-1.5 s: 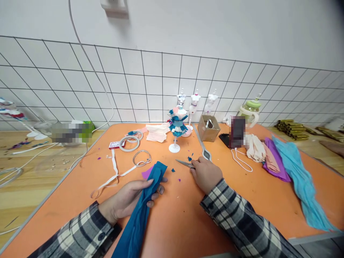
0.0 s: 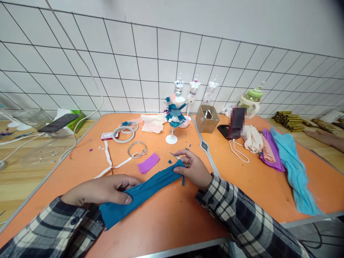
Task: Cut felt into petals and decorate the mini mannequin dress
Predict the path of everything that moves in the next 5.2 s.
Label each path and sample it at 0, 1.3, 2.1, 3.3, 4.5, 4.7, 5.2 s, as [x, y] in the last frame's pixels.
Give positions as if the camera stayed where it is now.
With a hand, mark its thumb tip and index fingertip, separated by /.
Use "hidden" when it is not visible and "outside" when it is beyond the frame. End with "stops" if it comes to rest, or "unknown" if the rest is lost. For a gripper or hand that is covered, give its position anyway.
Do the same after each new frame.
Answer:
large dark teal fabric: [141, 193] [137, 184] [132, 183] [136, 199] [137, 203] [137, 204] [138, 211]
black-handled scissors: [178, 158] [178, 158] [178, 164] [168, 190] stops
left hand: [136, 203]/[146, 197] [151, 171]/[147, 186] [147, 162]/[145, 169] [154, 172]/[152, 179] [157, 176]/[158, 181] [157, 176]/[158, 183] [160, 180]/[160, 188]
right hand: [172, 170]/[174, 157] [177, 165]/[175, 160] [181, 176]/[178, 167] [164, 211]/[164, 197] [164, 204]/[162, 197] [163, 205]/[161, 196] [163, 205]/[163, 199]

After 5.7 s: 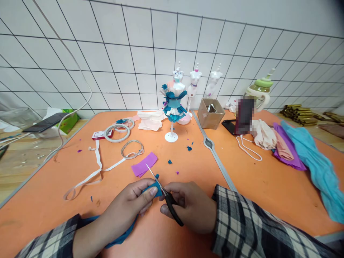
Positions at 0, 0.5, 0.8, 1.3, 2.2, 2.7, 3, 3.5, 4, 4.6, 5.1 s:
large dark teal fabric: [128, 228] [118, 200] [110, 205] [107, 207] [109, 215] [112, 208] [111, 201] [107, 204] [114, 209] [119, 216] [114, 218]
black-handled scissors: [166, 196] [194, 158] [193, 166] [192, 167] [192, 167] [187, 163] [192, 165] [171, 181] [158, 193] stops
left hand: [159, 187]/[157, 197] [133, 163]/[130, 182] [133, 185]/[136, 184] [140, 181]/[143, 181] [143, 195]/[151, 189] [140, 177]/[141, 192] [132, 164]/[132, 183] [133, 164]/[129, 179] [142, 170]/[138, 187] [148, 177]/[146, 187] [144, 177]/[141, 191]
right hand: [161, 210]/[162, 202] [197, 168]/[198, 162] [199, 177]/[195, 165] [160, 198]/[156, 188] [219, 101]/[213, 99] [192, 167]/[186, 164] [198, 171]/[192, 163] [173, 198]/[170, 181] [155, 223]/[159, 195] [156, 211]/[153, 197] [157, 216]/[157, 201]

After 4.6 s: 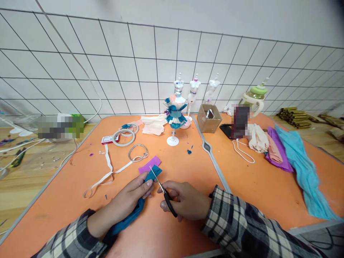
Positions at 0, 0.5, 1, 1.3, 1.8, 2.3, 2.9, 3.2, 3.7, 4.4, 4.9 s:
large dark teal fabric: [133, 211] [130, 212] [132, 212] [131, 213] [128, 218] [128, 220] [129, 220] [129, 220] [128, 222] [159, 213] [186, 202]
black-handled scissors: [164, 192] [165, 193] [164, 193] [164, 193] [165, 199] [164, 200] [163, 201] [163, 200] [164, 199] [183, 171] [184, 174]
left hand: [155, 180]/[153, 187] [152, 179]/[149, 190] [155, 182]/[152, 191] [154, 182]/[148, 191] [156, 187]/[148, 195] [156, 191]/[148, 201] [157, 195]/[148, 203] [157, 194]/[148, 203] [156, 200]/[145, 208] [150, 183]/[154, 171] [175, 184]/[171, 164]
right hand: [162, 207]/[159, 195] [163, 211]/[162, 199] [162, 209]/[161, 201] [162, 209]/[162, 203] [161, 214]/[163, 209] [161, 215]/[163, 212] [161, 216]/[163, 213] [161, 218]/[162, 212] [162, 216]/[163, 202] [183, 180]/[183, 169] [187, 200]/[181, 192]

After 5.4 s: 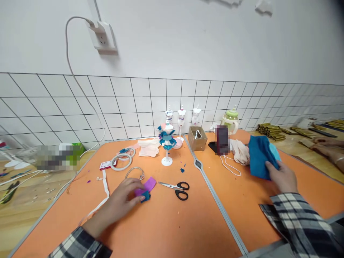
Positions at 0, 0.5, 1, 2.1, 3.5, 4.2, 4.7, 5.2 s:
large dark teal fabric: [261, 158] [260, 167] stops
black-handled scissors: [176, 188] [176, 188] [176, 188] [176, 188] [176, 188] [176, 188] [176, 188] [179, 178]
teal fabric strip: [146, 196] [146, 178] [143, 181] [161, 190] [158, 192] [162, 190] [162, 189] [146, 184]
left hand: [143, 196]/[146, 189] [148, 180]/[149, 178] [141, 177]/[142, 185] [159, 193]/[162, 187] [161, 196]/[159, 197] [157, 199]/[162, 185] [161, 192]/[159, 197] [145, 185]/[147, 177]
right hand: [263, 160]/[266, 160] [173, 186]/[172, 182] [167, 185]/[164, 178] [168, 186]/[164, 182] [168, 188]/[167, 187] [172, 180]/[171, 179] [174, 176]/[172, 172] [186, 180]/[182, 174]

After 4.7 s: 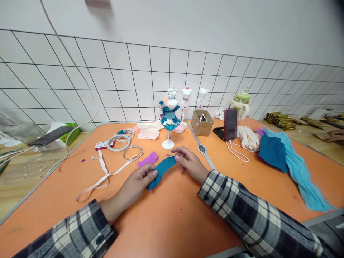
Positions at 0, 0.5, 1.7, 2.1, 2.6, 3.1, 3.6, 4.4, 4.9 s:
black-handled scissors: [176, 156] [182, 158] [169, 182] [167, 185] [168, 184] [168, 183] [168, 184] [168, 181] [168, 181]
teal fabric strip: [161, 170] [144, 163] [140, 168] [142, 168] [146, 175] [148, 176] [147, 179] [146, 176] [147, 180]
left hand: [160, 172]/[158, 177] [143, 164]/[145, 156] [144, 167]/[145, 156] [142, 164]/[140, 146] [148, 171]/[144, 150] [151, 176]/[153, 158] [152, 179]/[153, 167] [151, 174]/[152, 169] [152, 178]/[152, 178]
right hand: [176, 157]/[173, 153] [188, 163]/[184, 158] [162, 200]/[162, 196] [161, 202]/[160, 198] [160, 201]/[160, 202] [160, 200]/[158, 198] [161, 199]/[158, 201] [160, 197]/[160, 196] [161, 196]/[162, 197]

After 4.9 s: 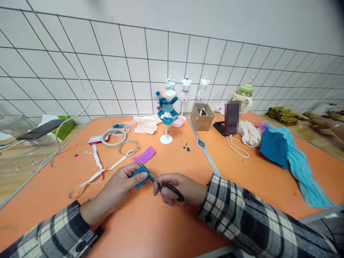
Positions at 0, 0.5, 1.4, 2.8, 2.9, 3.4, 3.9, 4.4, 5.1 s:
black-handled scissors: [160, 183] [159, 186] [158, 187] [174, 154] [174, 152] [173, 153] [163, 173] [173, 160] [176, 156]
teal fabric strip: [142, 176] [142, 180] [142, 182] [144, 178] [145, 180] [142, 182] [148, 188] [154, 174] [155, 171]
short teal fabric piece: hidden hidden hidden [170, 165] [169, 166] [170, 159] [172, 154] stops
left hand: [147, 174]/[147, 174] [148, 179]/[148, 180] [151, 182]/[149, 184] [152, 172]/[151, 165] [152, 173]/[150, 167] [149, 169]/[150, 167] [155, 172]/[154, 165] [155, 180]/[150, 182] [155, 176]/[153, 172]
right hand: [156, 195]/[158, 195] [155, 200]/[155, 197] [156, 200]/[154, 198] [168, 170]/[170, 159] [172, 164]/[172, 154] [174, 166]/[170, 159] [151, 196]/[158, 175] [161, 179]/[168, 160] [165, 172]/[171, 156]

